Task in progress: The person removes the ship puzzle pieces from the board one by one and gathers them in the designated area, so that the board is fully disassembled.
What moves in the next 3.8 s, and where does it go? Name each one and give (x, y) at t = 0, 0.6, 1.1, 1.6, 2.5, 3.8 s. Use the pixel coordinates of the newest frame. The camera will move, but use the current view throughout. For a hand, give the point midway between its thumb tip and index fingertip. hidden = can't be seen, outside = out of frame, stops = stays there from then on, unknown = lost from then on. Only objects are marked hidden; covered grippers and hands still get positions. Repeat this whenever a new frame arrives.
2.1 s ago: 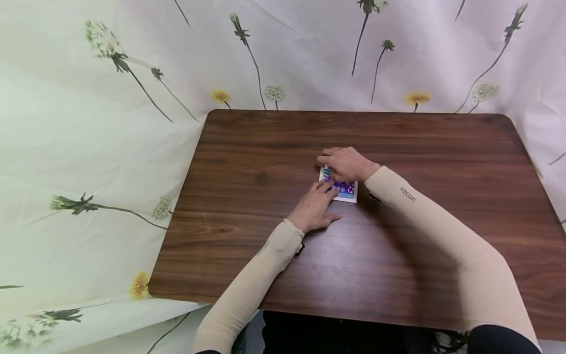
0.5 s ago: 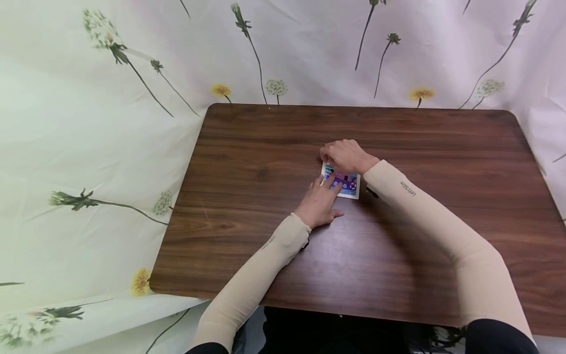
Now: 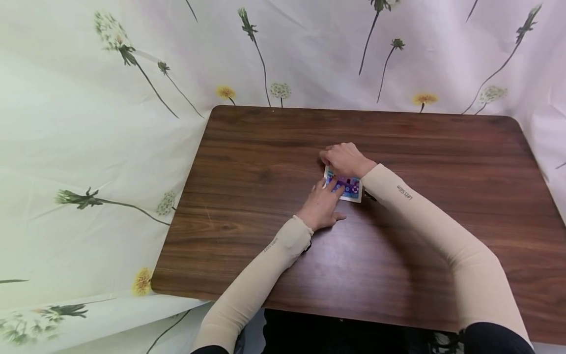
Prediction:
teal and white striped corner puzzle piece: (331, 173) (333, 171) (334, 170) (335, 167) (362, 157) (398, 173)
right hand: (318, 163) (320, 167) (321, 166) (326, 163) (352, 153) (383, 167)

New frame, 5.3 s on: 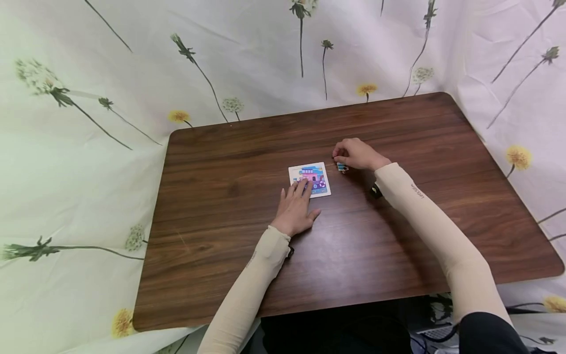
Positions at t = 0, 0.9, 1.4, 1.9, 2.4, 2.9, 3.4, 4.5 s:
right hand: (323, 158) (290, 173) (290, 172) (291, 172) (290, 172) (294, 166) (294, 169) (299, 165)

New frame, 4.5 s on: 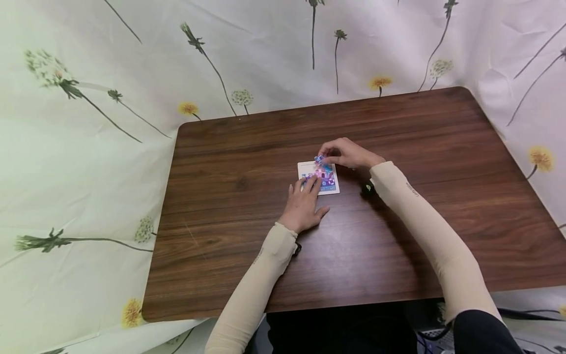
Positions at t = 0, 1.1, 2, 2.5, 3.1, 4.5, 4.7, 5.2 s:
blue and pink ship cabin puzzle piece: (320, 161) (366, 158) (366, 158) (367, 159) hidden (369, 158) stops
right hand: (309, 161) (354, 153) (355, 154) (353, 153) (328, 157) (311, 167) stops

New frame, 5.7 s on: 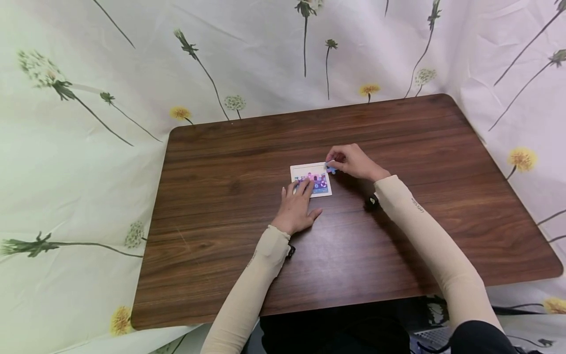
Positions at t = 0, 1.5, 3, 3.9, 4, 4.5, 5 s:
blue sky corner puzzle piece: (332, 168) (377, 161) stops
right hand: (317, 164) (364, 154) (353, 151) (309, 165) (304, 166) (290, 172) (286, 176)

